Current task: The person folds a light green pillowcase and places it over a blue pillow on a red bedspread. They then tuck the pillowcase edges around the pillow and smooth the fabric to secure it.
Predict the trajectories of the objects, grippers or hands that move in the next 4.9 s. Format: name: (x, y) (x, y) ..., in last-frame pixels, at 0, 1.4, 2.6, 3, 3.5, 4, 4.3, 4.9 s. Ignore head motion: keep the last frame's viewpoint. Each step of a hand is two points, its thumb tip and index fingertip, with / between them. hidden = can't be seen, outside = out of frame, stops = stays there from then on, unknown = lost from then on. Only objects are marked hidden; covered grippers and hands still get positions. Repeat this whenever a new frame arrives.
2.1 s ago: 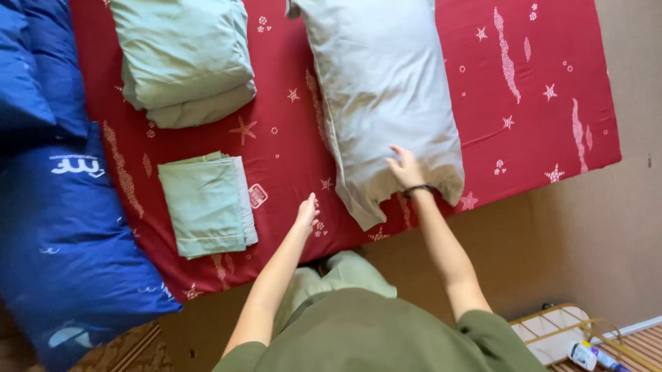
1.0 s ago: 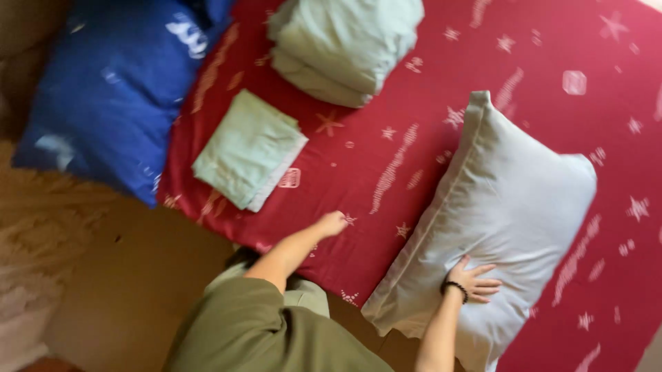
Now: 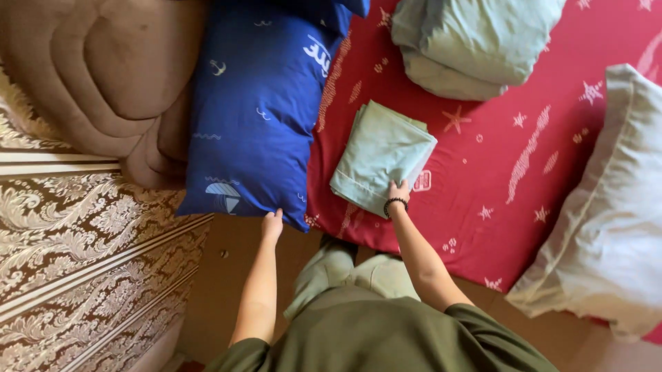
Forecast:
mint green pillowcase: (385, 158) (411, 155) (477, 178) (493, 168) stops
pale gray-green pillowcase: (357, 129) (357, 129) (400, 132) (403, 133) (420, 123) (421, 187) (417, 190) (443, 174)
blue sailboat pillow: (257, 119) (258, 96) stops
left hand: (281, 207)/(278, 217) (351, 175)/(349, 168) (367, 161)/(345, 148) (378, 163)/(370, 165) (414, 159)/(405, 100) (386, 121)/(395, 116) (412, 123)/(414, 130) (298, 81)/(306, 76)
right hand: (390, 179)/(398, 180) (400, 184)/(431, 183) (491, 222)/(489, 214) (402, 187)/(413, 185) (432, 129)/(421, 111) (466, 125)/(448, 114) (447, 133)/(438, 131) (633, 118)/(574, 107)

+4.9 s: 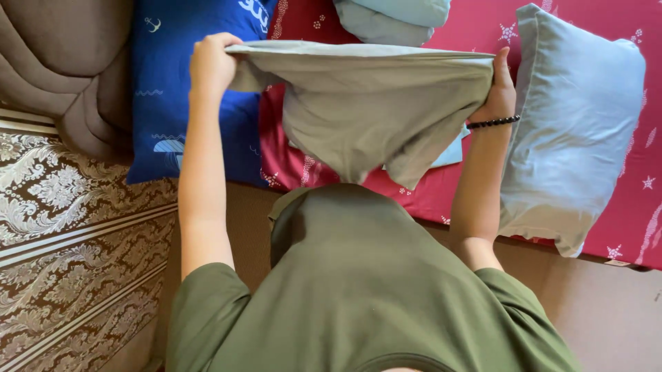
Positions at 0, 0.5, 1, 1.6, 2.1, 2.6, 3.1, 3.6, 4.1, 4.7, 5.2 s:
pale gray-green pillowcase: (367, 103) (336, 112) (365, 103) (289, 95) (334, 117) (327, 131) (341, 134) (348, 116) (357, 139) (354, 117) (361, 122)
left hand: (233, 47)/(241, 42) (336, 49)/(344, 52) (336, 63)/(337, 72) (251, 19)/(257, 30) (356, 100)/(346, 70) (325, 61)/(333, 74) (355, 120)/(348, 55) (310, 69)/(294, 54) (382, 131)/(390, 68) (340, 104)/(327, 79) (342, 112)/(330, 88)
right hand: (508, 49)/(467, 48) (362, 96)/(397, 43) (408, 52)/(403, 45) (343, 144)/(338, 128) (331, 151)/(316, 137) (342, 122)/(339, 87) (371, 102)/(358, 90) (416, 106)/(408, 97) (394, 113)/(382, 91) (412, 98)/(402, 91) (407, 104)/(393, 103)

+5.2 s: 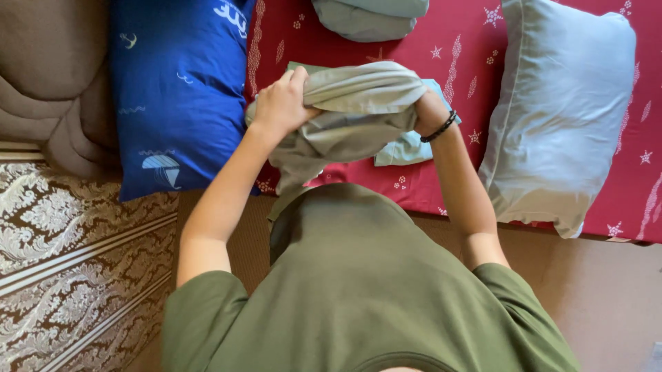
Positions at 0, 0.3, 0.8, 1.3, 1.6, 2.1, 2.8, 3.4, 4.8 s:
pale gray-green pillowcase: (346, 114) (364, 116) (378, 94) (395, 118) (393, 91) (380, 110) (377, 112) (358, 113) (385, 110)
left hand: (324, 107)/(308, 83) (330, 126)/(321, 71) (370, 182)/(371, 154) (351, 103)/(355, 81) (386, 92)/(380, 63) (310, 96)/(317, 89) (377, 85)/(380, 65) (339, 82)/(348, 71) (320, 100)/(314, 92)
right hand: (391, 91)/(377, 91) (426, 77)/(398, 75) (432, 58)/(413, 40) (438, 119)/(431, 73) (382, 111)/(377, 84) (444, 67)/(436, 45) (397, 154)/(400, 101) (377, 114)/(385, 71) (460, 72)/(437, 59)

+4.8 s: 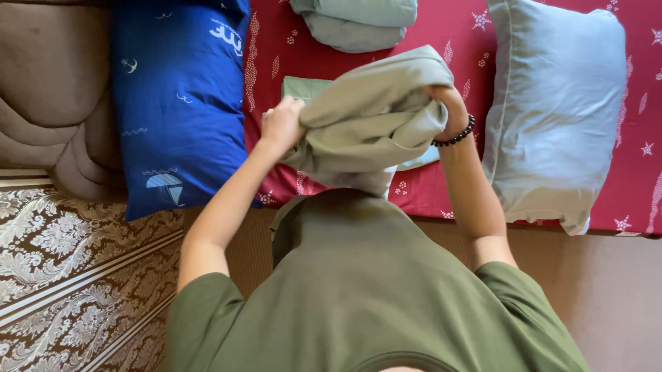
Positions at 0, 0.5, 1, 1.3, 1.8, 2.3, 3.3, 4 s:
pale gray-green pillowcase: (370, 119) (359, 103) (365, 112) (346, 104) (345, 80) (317, 142) (339, 143) (338, 137)
left hand: (308, 116)/(302, 109) (300, 97)/(286, 78) (309, 132)/(305, 101) (292, 80)/(295, 66) (270, 70)/(269, 50) (263, 144)/(261, 138) (339, 134)/(326, 104) (313, 101)/(319, 92)
right hand: (435, 76)/(413, 67) (419, 83)/(400, 77) (422, 85)/(409, 74) (382, 117)/(379, 71) (407, 51)/(395, 45) (381, 136)/(377, 123) (334, 136)/(328, 121) (369, 165)/(353, 134)

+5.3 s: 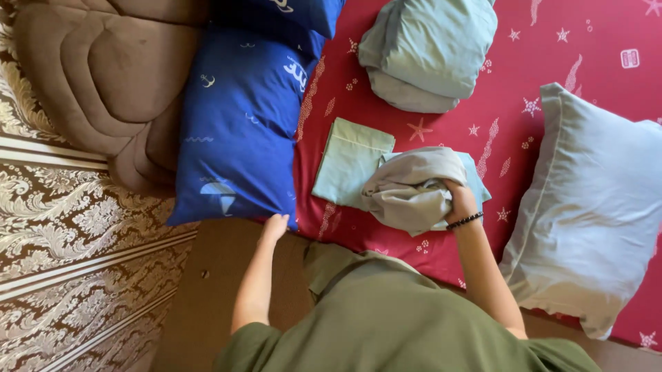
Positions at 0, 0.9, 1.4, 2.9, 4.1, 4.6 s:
pale gray-green pillowcase: (414, 188) (463, 191) (446, 174) (470, 149) (417, 157) (411, 167)
blue sailboat pillow: (243, 129) (327, 126) (326, 144) (369, 211) stops
left hand: (289, 212)/(287, 219) (329, 175)/(344, 169) (320, 161)/(322, 163) (446, 93)/(440, 76) (374, 130)/(363, 143) (373, 134)/(372, 134)
right hand: (444, 175)/(439, 164) (490, 196)/(493, 189) (489, 166)/(488, 157) (514, 183)/(521, 171) (438, 219)/(453, 209) (428, 231)/(446, 221)

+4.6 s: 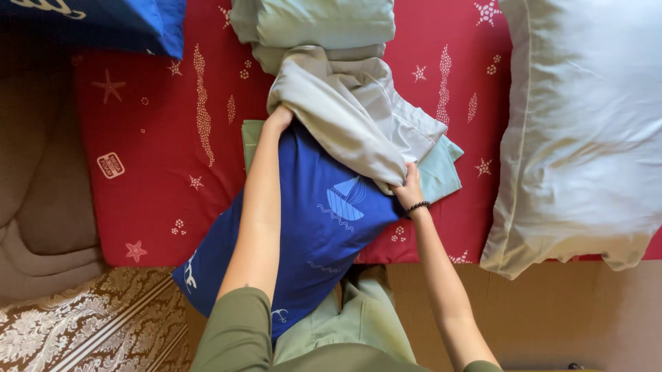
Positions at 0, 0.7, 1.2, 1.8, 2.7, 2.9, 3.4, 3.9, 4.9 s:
pale gray-green pillowcase: (350, 114) (361, 116) (357, 123) (352, 114) (340, 126) (345, 132) (344, 128) (347, 125) (349, 141)
blue sailboat pillow: (290, 222) (299, 228) (294, 231) (288, 223) (291, 234) (291, 234) (285, 233) (285, 225) (274, 232)
left hand: (297, 91)/(300, 88) (308, 107)/(312, 99) (279, 138)/(280, 148) (362, 195)/(357, 173) (277, 153)/(262, 135) (274, 184)/(262, 178) (371, 177)/(371, 162) (315, 150)/(304, 140) (362, 226)/(367, 196)
right hand: (386, 181)/(402, 163) (393, 178)/(407, 163) (396, 180)/(406, 158) (385, 178)/(401, 161) (385, 178)/(390, 157) (384, 176)/(387, 155) (376, 179)/(390, 158) (380, 186)/(387, 168) (385, 209)/(391, 211)

